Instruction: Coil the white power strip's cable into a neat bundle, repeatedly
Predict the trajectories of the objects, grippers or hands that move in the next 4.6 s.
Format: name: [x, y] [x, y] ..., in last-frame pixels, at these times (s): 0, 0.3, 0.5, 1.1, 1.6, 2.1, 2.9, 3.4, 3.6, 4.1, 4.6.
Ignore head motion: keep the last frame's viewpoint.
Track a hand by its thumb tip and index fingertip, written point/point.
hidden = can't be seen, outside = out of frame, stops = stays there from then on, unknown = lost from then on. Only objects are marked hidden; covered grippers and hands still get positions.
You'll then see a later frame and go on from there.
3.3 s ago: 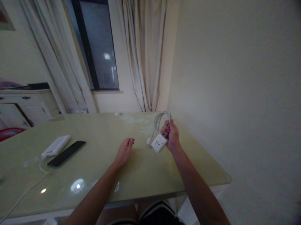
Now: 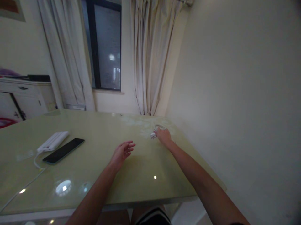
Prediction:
white power strip with cable: [162, 134] [171, 141] [173, 143] stops
left hand: [130, 144]/[132, 142] [134, 145]/[136, 145] [135, 145]/[136, 146] [140, 151]/[143, 150] [142, 149]/[144, 149] stops
right hand: [154, 133]/[158, 131] [159, 134]/[162, 134] [158, 132]/[161, 133] [138, 147]/[138, 154] stops

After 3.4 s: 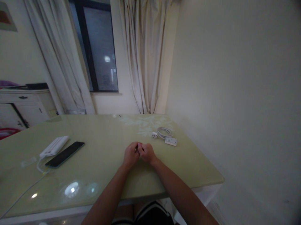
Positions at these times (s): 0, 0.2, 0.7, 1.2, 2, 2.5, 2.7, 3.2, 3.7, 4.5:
white power strip with cable: [171, 141] [171, 141] [171, 141] [171, 141] [171, 141] [171, 141] [173, 141] [151, 149] [142, 145] [137, 154]
left hand: [138, 147]/[142, 146] [138, 147]/[142, 146] [138, 147]/[142, 146] [138, 147]/[142, 146] [134, 144]/[137, 139] [134, 145]/[138, 139] [134, 144]/[138, 140] [133, 143]/[136, 140] [138, 140]/[141, 137] [126, 138]/[129, 140]
right hand: [137, 144]/[138, 153] [137, 144]/[137, 153] [137, 145]/[137, 152] [137, 145]/[137, 153] [147, 136]/[139, 140] [156, 131]/[150, 135] [159, 133]/[162, 131] [141, 136]/[144, 138] [143, 135]/[144, 136] [141, 137]/[140, 135]

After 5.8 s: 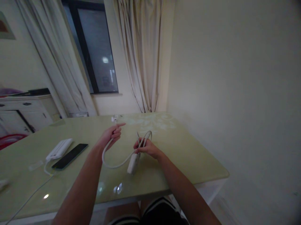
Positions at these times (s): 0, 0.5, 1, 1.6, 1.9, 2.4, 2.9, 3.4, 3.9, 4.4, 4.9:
white power strip with cable: [133, 164] [166, 141] [175, 150] [171, 141] [191, 130] [204, 136] [193, 135] [184, 135] [173, 130] [171, 121] [156, 140]
left hand: [118, 126]/[122, 123] [108, 128]/[111, 130] [112, 137]/[112, 132] [127, 129]/[129, 128] [125, 132]/[124, 133] [150, 147]/[149, 138] [138, 147]/[138, 138] [130, 145]/[133, 139] [117, 147]/[118, 144] [118, 148]/[121, 146] [145, 132]/[140, 122]
right hand: [135, 150]/[137, 146] [163, 128]/[160, 125] [167, 134]/[160, 129] [169, 130]/[163, 126] [188, 124]/[181, 121] [199, 121]/[189, 116] [196, 122]/[193, 112] [188, 120]/[190, 112] [178, 116]/[181, 110] [175, 107]/[174, 100] [159, 121]/[154, 109]

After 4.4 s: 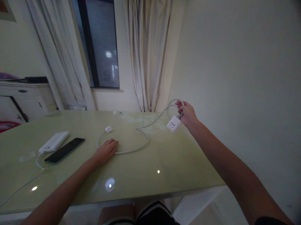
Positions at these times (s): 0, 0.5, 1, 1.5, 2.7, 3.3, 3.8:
white power strip with cable: [174, 124] [160, 142] [167, 137] [184, 117] [197, 108] [197, 102] [200, 101]
left hand: [116, 146]/[119, 144] [146, 132]/[142, 122] [132, 125]/[133, 128] [141, 136]/[139, 137] [114, 122]/[113, 123] [126, 129]/[127, 124] [129, 141]/[131, 141]
right hand: [179, 110]/[179, 103] [163, 123]/[159, 110] [169, 122]/[166, 112] [193, 103]/[198, 97] [216, 84]/[217, 83] [218, 76]/[215, 75] [227, 76]/[222, 73]

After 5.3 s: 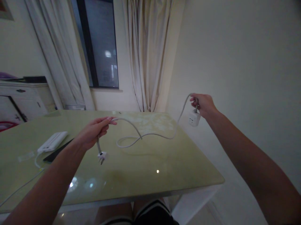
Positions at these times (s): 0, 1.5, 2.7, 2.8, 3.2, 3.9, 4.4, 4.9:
white power strip with cable: [194, 118] [175, 136] [158, 133] [158, 138] [160, 135] [164, 125] [176, 123] [176, 127]
left hand: [114, 119]/[117, 122] [115, 124]/[118, 121] [82, 137]/[76, 133] [86, 138]/[80, 134] [96, 141]/[94, 133] [117, 137]/[121, 132] [144, 161]/[137, 164] [119, 162]/[116, 151]
right hand: [190, 96]/[192, 98] [164, 117]/[163, 117] [163, 120]/[162, 121] [163, 123]/[162, 123] [167, 119]/[167, 119] [165, 105]/[164, 95] [167, 100]/[164, 95] [170, 112]/[176, 113]

